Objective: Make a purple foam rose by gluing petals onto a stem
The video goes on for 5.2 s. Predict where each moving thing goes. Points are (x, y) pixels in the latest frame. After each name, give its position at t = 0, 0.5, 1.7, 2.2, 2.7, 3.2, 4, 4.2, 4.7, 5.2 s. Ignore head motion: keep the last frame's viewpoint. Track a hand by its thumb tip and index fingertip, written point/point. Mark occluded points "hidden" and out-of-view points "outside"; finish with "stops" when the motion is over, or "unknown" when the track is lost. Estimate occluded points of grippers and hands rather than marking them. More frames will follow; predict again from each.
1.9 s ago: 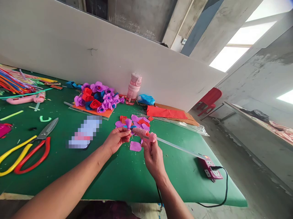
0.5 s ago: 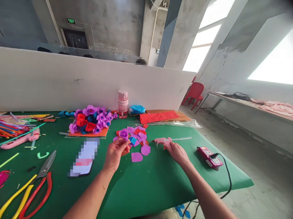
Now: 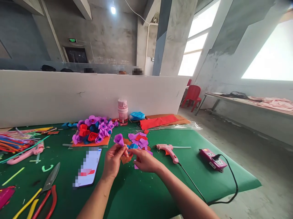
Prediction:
purple foam rose on stem: (119, 140) (104, 139) (119, 139) (125, 137) (129, 141) (114, 137) (119, 138) (116, 137) (101, 136) (113, 135)
purple foam petal: (136, 166) (136, 166) (139, 163) (135, 152) (135, 154) (125, 146) (130, 146) (127, 145) (115, 140) (124, 145)
left hand: (124, 147)/(125, 147) (110, 142)/(108, 141) (123, 145)/(123, 144) (126, 145)/(125, 145) (135, 151)/(132, 153) (122, 145)/(120, 146) (127, 146)/(124, 148) (123, 145)/(121, 146) (112, 141)/(108, 143) (121, 144)/(117, 144)
right hand: (137, 161)/(128, 156) (133, 172)/(132, 175) (141, 161)/(140, 159) (137, 156)/(136, 151) (139, 152)/(136, 151) (139, 154)/(139, 157) (127, 156)/(126, 158) (129, 157)/(131, 161) (142, 159)/(140, 159) (156, 141)/(154, 142)

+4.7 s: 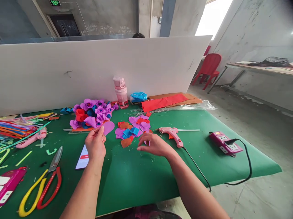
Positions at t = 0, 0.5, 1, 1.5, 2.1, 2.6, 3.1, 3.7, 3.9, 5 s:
purple foam rose on stem: (92, 123) (106, 121) (123, 126) (128, 128) (124, 127) (123, 125) (125, 127) (126, 126) (124, 126) (117, 125)
purple foam petal: (108, 127) (118, 131) (128, 140) (131, 141) (129, 140) (128, 138) (129, 139) (133, 161) stops
left hand: (105, 127)/(102, 130) (116, 130)/(112, 130) (128, 137)/(125, 137) (131, 138)/(129, 139) (129, 136)/(127, 136) (127, 135)/(125, 134) (129, 136)/(126, 135) (128, 135)/(129, 136) (125, 134)/(129, 133) (121, 133)/(120, 133)
right hand: (141, 145)/(139, 144) (157, 126)/(155, 126) (153, 134)/(150, 134) (153, 133)/(150, 133) (148, 135)/(148, 136) (133, 152)/(128, 152) (134, 150)/(134, 151) (145, 135)/(142, 136) (146, 134)/(144, 136) (148, 127)/(147, 127)

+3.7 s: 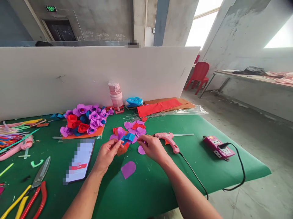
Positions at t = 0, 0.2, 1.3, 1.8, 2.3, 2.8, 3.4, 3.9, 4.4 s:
purple foam rose on stem: (121, 133) (118, 133) (112, 132) (99, 129) (95, 130) (98, 130) (89, 130) (90, 129) (97, 129)
purple foam petal: (128, 169) (128, 169) (128, 169) (128, 169) (128, 169) (128, 170) (134, 152) stops
left hand: (123, 142)/(124, 143) (120, 141)/(124, 140) (116, 140)/(115, 140) (106, 138)/(108, 138) (103, 139)/(105, 138) (105, 139)/(107, 138) (98, 137)/(98, 137) (99, 136)/(98, 137) (105, 137)/(107, 137)
right hand: (140, 142)/(137, 143) (142, 141)/(139, 143) (143, 134)/(143, 133) (127, 135)/(127, 135) (125, 130)/(129, 134) (129, 168)/(128, 165) (133, 131)/(133, 132) (113, 137)/(113, 138) (115, 138)/(114, 133)

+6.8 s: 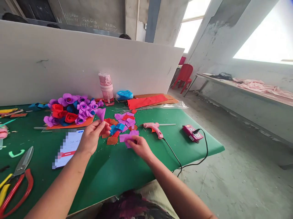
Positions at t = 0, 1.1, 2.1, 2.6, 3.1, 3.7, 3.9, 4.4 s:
purple foam petal: (130, 143) (123, 136) stops
small purple foam petal: hidden hidden hidden (130, 113) (131, 111) (126, 120) (128, 122) (128, 122)
left hand: (107, 124)/(108, 128) (100, 126)/(104, 128) stops
right hand: (127, 143)/(124, 142) (132, 119)/(132, 122) (130, 112)/(129, 114) (131, 113)/(132, 115) (134, 111)/(134, 113) (130, 120)/(130, 120) (133, 117)/(132, 119) (133, 116)/(133, 119)

